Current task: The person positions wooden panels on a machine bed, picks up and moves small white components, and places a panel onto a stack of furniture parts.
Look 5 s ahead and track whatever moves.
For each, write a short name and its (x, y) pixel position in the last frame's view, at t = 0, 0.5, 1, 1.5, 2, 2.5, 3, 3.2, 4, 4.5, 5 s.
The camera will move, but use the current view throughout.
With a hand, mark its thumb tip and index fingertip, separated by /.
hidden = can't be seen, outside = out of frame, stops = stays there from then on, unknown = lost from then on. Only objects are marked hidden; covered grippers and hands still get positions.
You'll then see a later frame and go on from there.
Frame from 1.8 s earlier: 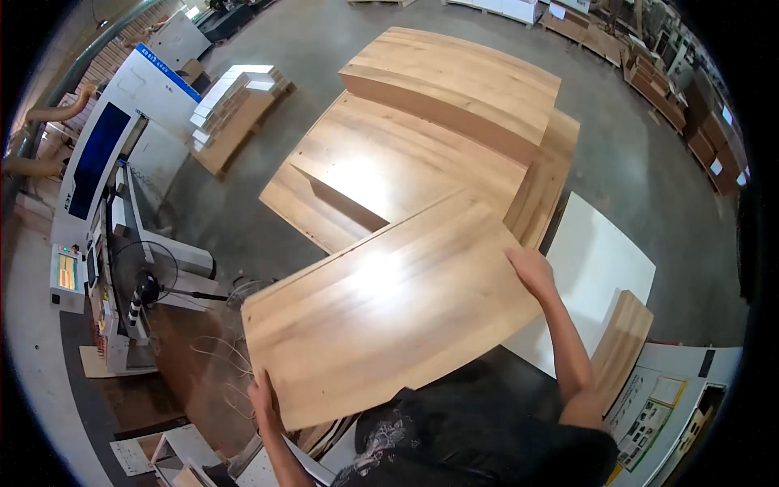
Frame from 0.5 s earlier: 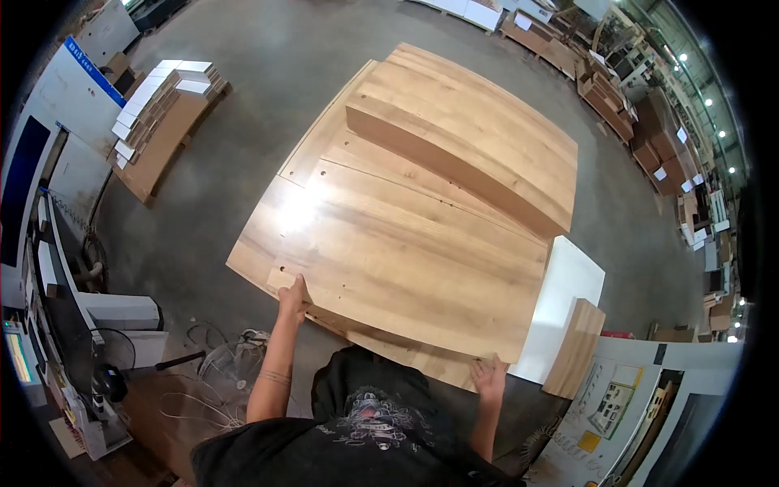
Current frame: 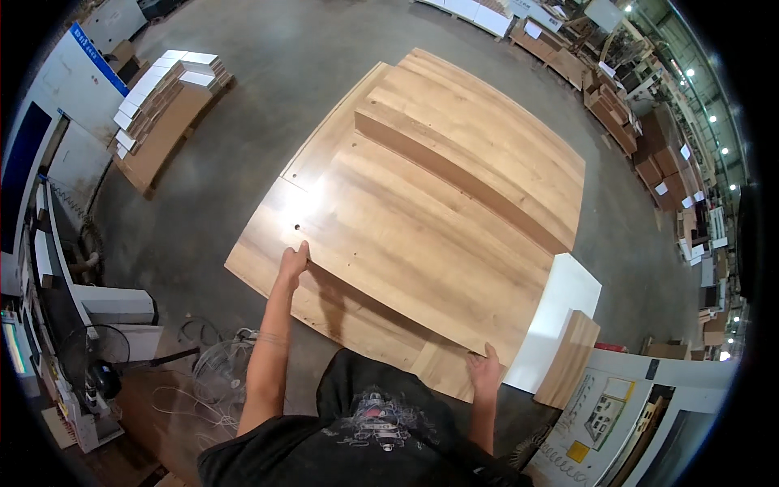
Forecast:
wood-grain panel with drilled holes: (420, 247) (423, 243) (429, 247) (437, 258) (459, 263) (474, 266) stops
left hand: (305, 241)/(303, 252) (318, 211)/(296, 219) (314, 209)/(293, 217) (305, 202)/(289, 211) (403, 291)/(382, 246) (526, 283)/(537, 268) (522, 283)/(531, 270) stops
right hand: (490, 347)/(484, 343) (509, 340)/(513, 339) (508, 338)/(510, 340) (502, 338)/(504, 342) (488, 352)/(473, 349) (520, 351)/(514, 350) (536, 228)/(540, 225) (550, 195)/(546, 191) (551, 178)/(539, 174) stops

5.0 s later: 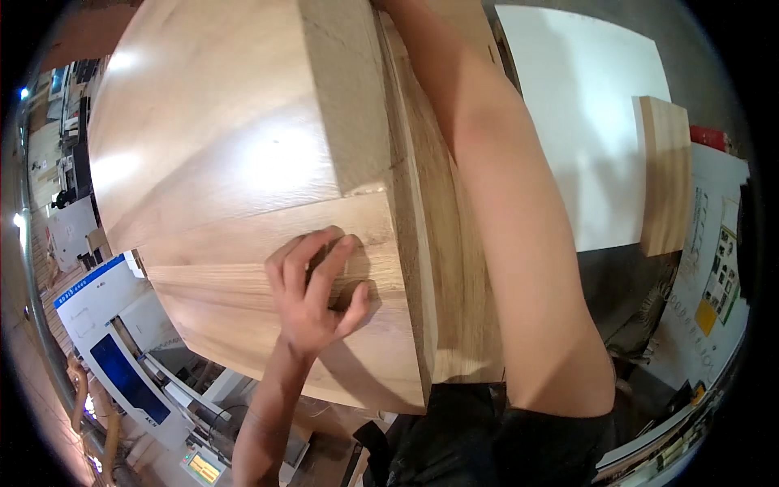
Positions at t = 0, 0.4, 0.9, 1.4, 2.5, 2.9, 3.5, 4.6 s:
left hand: (360, 284)/(348, 243) (354, 279)/(345, 246) (357, 273)/(350, 247) (449, 386)/(455, 375) (434, 359)/(427, 347) (494, 366)/(487, 358) (616, 375)/(615, 367) unknown
right hand: outside (481, 115)/(485, 85) (509, 379)/(516, 366) (489, 451)/(500, 449) outside outside (586, 476)/(590, 476) (649, 444)/(650, 445)

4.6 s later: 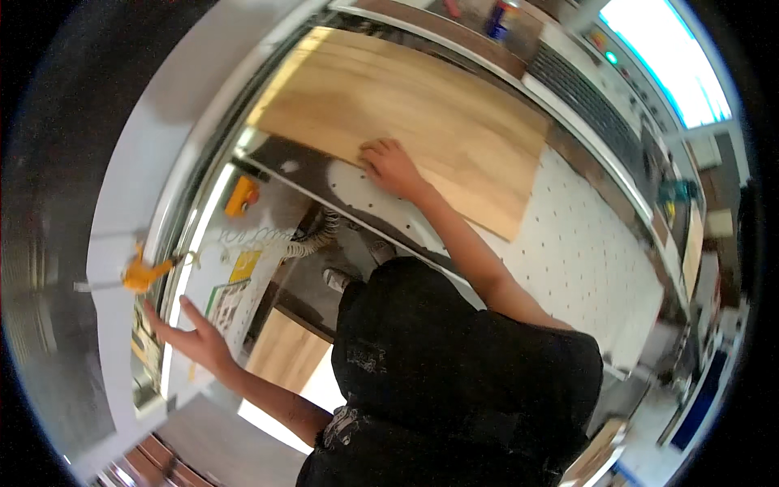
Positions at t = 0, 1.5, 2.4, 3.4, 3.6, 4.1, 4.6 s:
wood-grain panel with drilled holes: (408, 122) (398, 123) (389, 168) (395, 166) (397, 165) (384, 169) (384, 169)
yellow air blow gun: (144, 273) (247, 232) (351, 188) (265, 134) (257, 134) (247, 265) (275, 259)
left hand: (181, 300)/(148, 300) (264, 238)/(245, 233) (357, 199)/(342, 181) (269, 129)/(266, 139) (269, 133)/(262, 140) (259, 257)/(248, 266) (279, 253)/(264, 248)
right hand: (368, 168)/(362, 157) (397, 93)/(398, 79) (406, 100)/(407, 85) (463, 125)/(462, 120) stops

